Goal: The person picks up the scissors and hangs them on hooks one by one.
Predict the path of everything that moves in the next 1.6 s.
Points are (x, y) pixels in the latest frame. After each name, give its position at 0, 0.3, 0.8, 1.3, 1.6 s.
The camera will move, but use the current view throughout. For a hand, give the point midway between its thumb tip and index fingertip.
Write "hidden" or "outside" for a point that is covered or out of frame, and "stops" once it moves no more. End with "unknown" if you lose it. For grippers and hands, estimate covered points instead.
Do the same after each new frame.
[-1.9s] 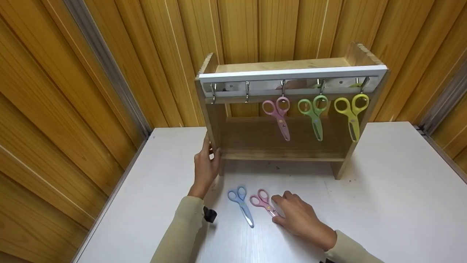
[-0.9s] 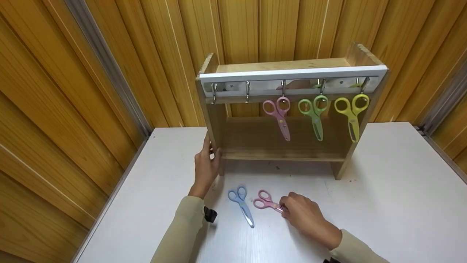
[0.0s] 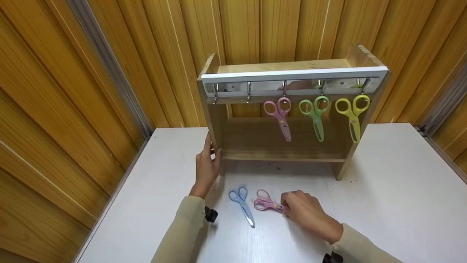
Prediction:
pink scissors: (270, 204) (270, 202) (263, 182) (255, 154) (251, 141)
right hand: (289, 211) (289, 208) (280, 190) (270, 166) (262, 154)

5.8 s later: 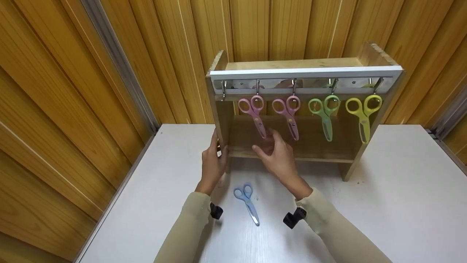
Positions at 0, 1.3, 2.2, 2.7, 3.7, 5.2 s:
blue scissors: (247, 203) (247, 203) (250, 199) (252, 197) stops
right hand: (263, 141) (250, 199) (262, 212) (266, 208) (266, 208) (266, 201)

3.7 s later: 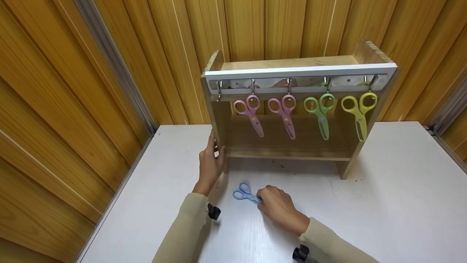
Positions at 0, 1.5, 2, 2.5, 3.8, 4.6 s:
blue scissors: (250, 197) (248, 194) (250, 175) (241, 156) (219, 119) (220, 118)
right hand: (264, 207) (264, 201) (266, 182) (258, 165) (229, 132) (227, 132)

